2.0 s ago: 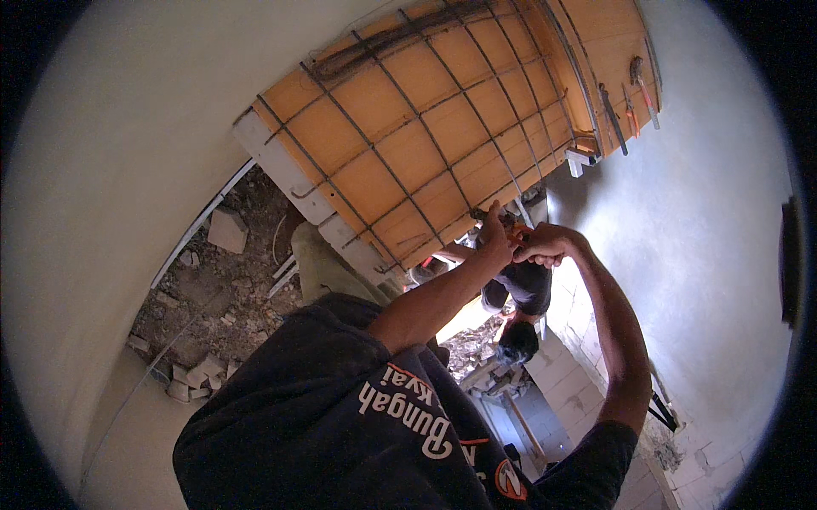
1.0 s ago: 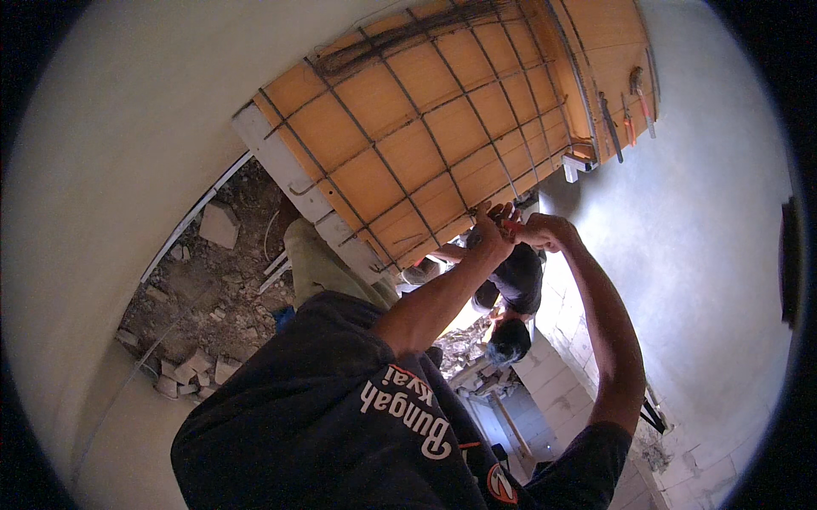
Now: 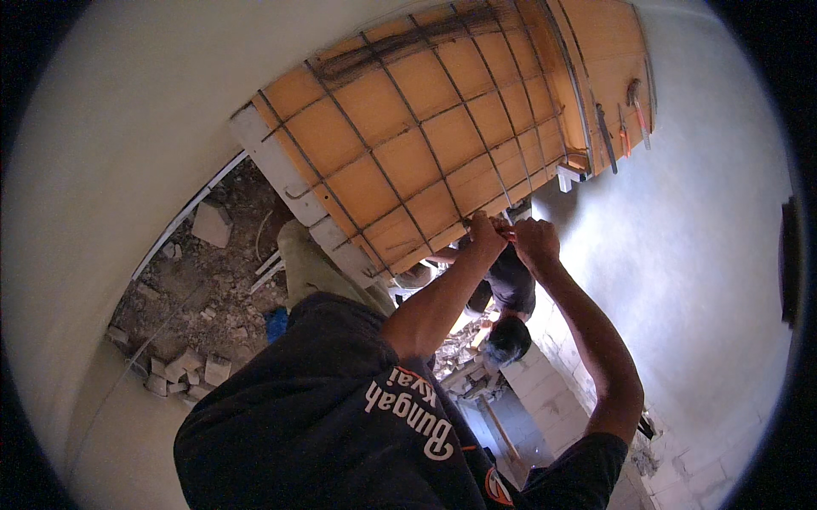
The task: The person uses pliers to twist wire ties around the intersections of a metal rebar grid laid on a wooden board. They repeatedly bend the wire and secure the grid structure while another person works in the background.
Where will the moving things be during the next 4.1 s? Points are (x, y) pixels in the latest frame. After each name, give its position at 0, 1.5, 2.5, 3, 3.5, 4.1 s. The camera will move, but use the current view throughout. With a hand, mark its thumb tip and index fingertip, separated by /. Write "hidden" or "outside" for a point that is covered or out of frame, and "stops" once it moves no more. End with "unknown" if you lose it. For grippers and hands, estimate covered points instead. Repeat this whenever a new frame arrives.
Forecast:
orange-handled pincer pliers: (502, 231) (459, 253) (442, 216) (443, 199) stops
thin piece of tie wire: hidden (477, 248) (315, 196) (358, 237) (376, 277) (428, 269)
left hand: (481, 207)/(486, 215) (477, 257)/(473, 247) (318, 202)/(313, 196) (356, 246)/(350, 238) (365, 281)/(354, 281) (406, 252)/(396, 238)
right hand: (512, 236)/(523, 231) (439, 267)/(429, 264) (437, 234)/(453, 229) (410, 227)/(417, 216) (416, 256)/(411, 243) (446, 291)/(444, 289)

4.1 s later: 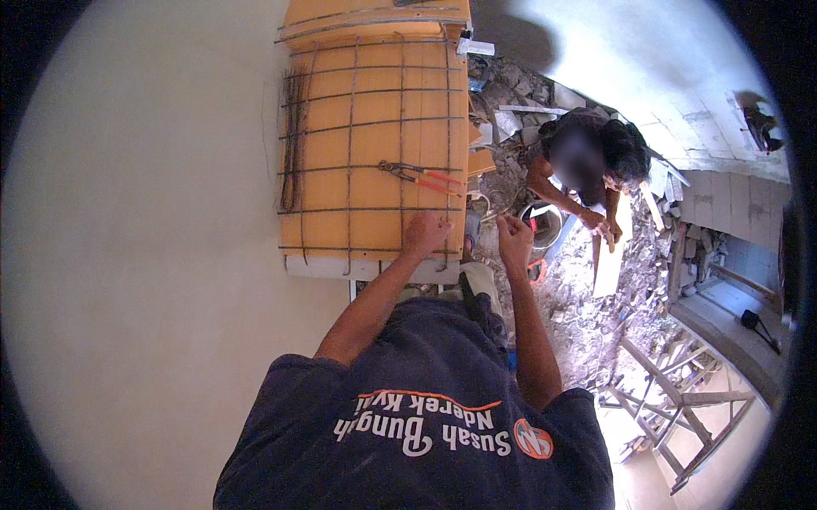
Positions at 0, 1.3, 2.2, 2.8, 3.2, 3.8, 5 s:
thin piece of tie wire: (475, 221) (403, 215) stops
left hand: (449, 228)/(435, 229) (401, 213)/(400, 218) (393, 210)/(391, 220) (394, 206)/(388, 206) (392, 208)/(384, 208) (393, 210)/(386, 215) (398, 220)/(397, 210)
right hand: (500, 219)/(505, 219) (482, 232)/(482, 231) (420, 227)/(420, 229) (408, 217)/(408, 215) (409, 217)/(412, 216) (405, 215)/(408, 218) (406, 208)/(401, 216)

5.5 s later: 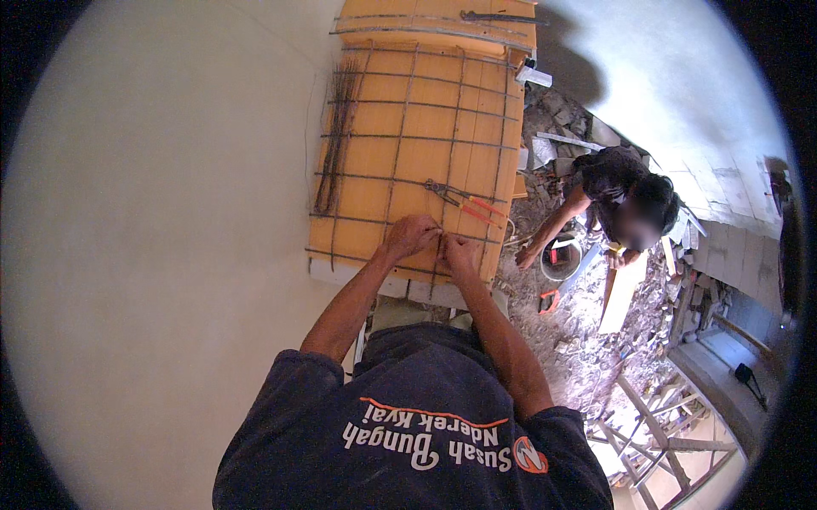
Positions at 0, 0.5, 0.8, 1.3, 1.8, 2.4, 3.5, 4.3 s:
orange-handled pincer pliers: (465, 200) (465, 200) (465, 200) (465, 200) (459, 198) (468, 185) (493, 236) (477, 233)
thin piece of tie wire: (442, 232) (434, 225) (429, 220) (419, 211) (375, 242) (434, 256) (457, 252) (457, 247)
left hand: (440, 232)/(437, 229) (459, 225)/(455, 221) (484, 226)/(485, 220) (413, 230)/(421, 212) (376, 258)/(378, 244) (430, 269)/(433, 259) (462, 257)/(466, 255) (461, 259)/(462, 258)
right hand: (448, 232)/(445, 239) (437, 236)/(445, 230) (438, 217)/(442, 216) (446, 219)/(429, 214) (467, 212)/(473, 192) (472, 198)/(477, 187) (502, 250)/(496, 237) (481, 243)/(477, 237)

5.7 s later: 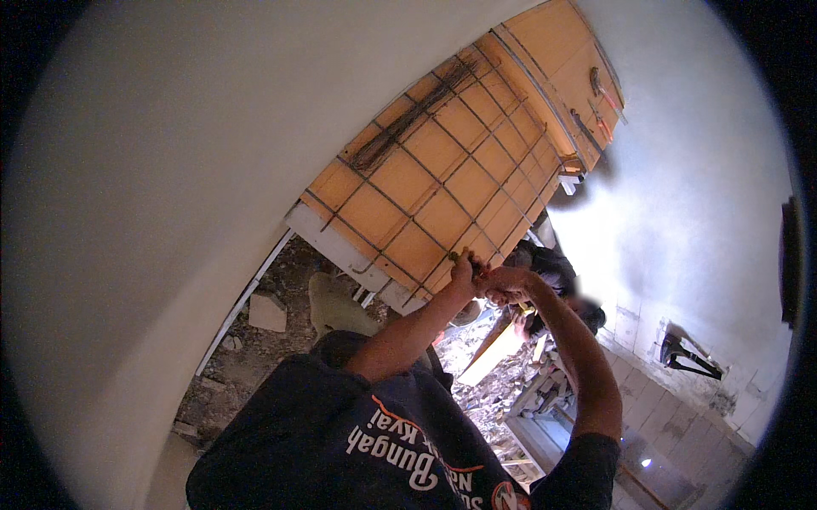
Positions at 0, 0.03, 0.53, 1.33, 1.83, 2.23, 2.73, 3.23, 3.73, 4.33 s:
orange-handled pincer pliers: (479, 269) (480, 268) (479, 267) (471, 278) (484, 278) (481, 267) (481, 250) (483, 260) (473, 284) (455, 287)
left hand: (465, 242)/(474, 253) (464, 243)/(473, 252) (464, 252)/(474, 267) (464, 249)/(470, 266) (469, 250)/(475, 263) (464, 256)/(480, 267) (464, 234)/(473, 247) (472, 244)/(471, 253) (467, 254)/(469, 262) (457, 257)/(456, 270)
right hand: (482, 290)/(484, 292) (484, 291)/(486, 293) (476, 300)/(483, 302) (472, 294)/(481, 296) (487, 284)/(496, 288) (490, 301)/(498, 303) (487, 263)/(499, 264) (493, 268)/(500, 269) (473, 307)/(478, 303) (446, 310)/(450, 315)

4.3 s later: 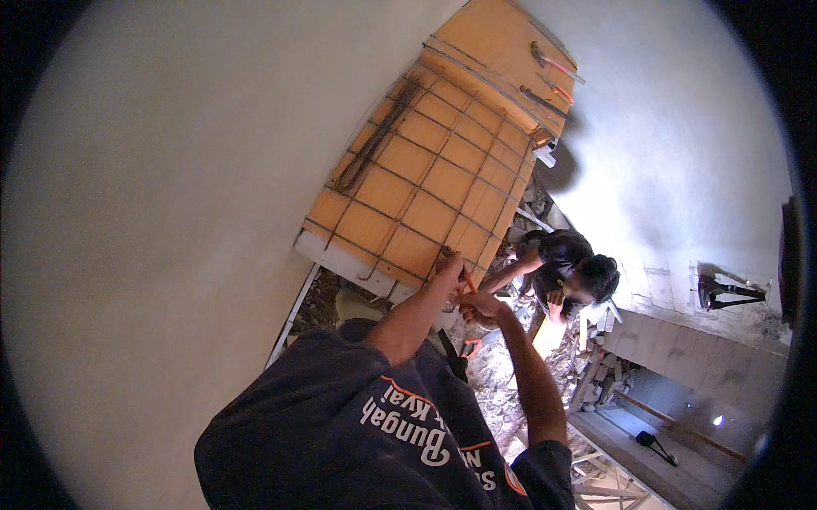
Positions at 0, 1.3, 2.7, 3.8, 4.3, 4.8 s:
orange-handled pincer pliers: (463, 277) (463, 287) (447, 284) (468, 275) (467, 286) (472, 274)
left hand: (462, 251)/(464, 263) (466, 251)/(465, 268) (454, 263)/(448, 278) (464, 255)/(472, 262) (460, 253)/(463, 268) (463, 248)/(467, 261)
right hand: (456, 298)/(461, 302) (453, 298)/(450, 307) (442, 302)/(440, 299) (476, 286)/(485, 291) (455, 298)/(461, 311) (473, 285)/(477, 285)

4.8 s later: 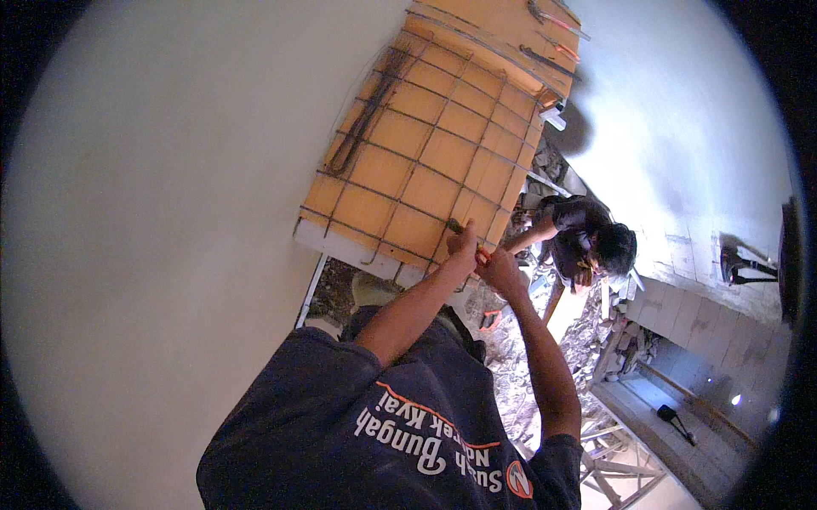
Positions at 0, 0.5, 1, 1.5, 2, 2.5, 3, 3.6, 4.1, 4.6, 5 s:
orange-handled pincer pliers: (477, 250) (470, 237) (430, 264) (420, 259) (414, 221) (417, 227) stops
thin piece of tie wire: hidden hidden (417, 249) (369, 235) (330, 225) (351, 259) (382, 258) (406, 234) (412, 264) (453, 254) (460, 265)
left hand: (466, 222)/(471, 236) (490, 218)/(490, 228) (422, 254)/(425, 255) (372, 233)/(377, 233) (323, 228)/(333, 227) (337, 259)/(342, 252) (364, 235)/(378, 231) (390, 220)/(402, 212) (403, 252)/(405, 249) (445, 255)/(444, 248) (454, 271)/(451, 263)
right hand: (478, 263)/(482, 263) (482, 268)/(486, 265) (434, 285)/(427, 293) (427, 279)/(421, 285) (425, 239)/(427, 215) (382, 261)/(377, 254) (387, 271)/(376, 278) (412, 257)/(397, 249) (430, 292)/(421, 280) (452, 265)/(451, 257) (465, 275)/(465, 272)

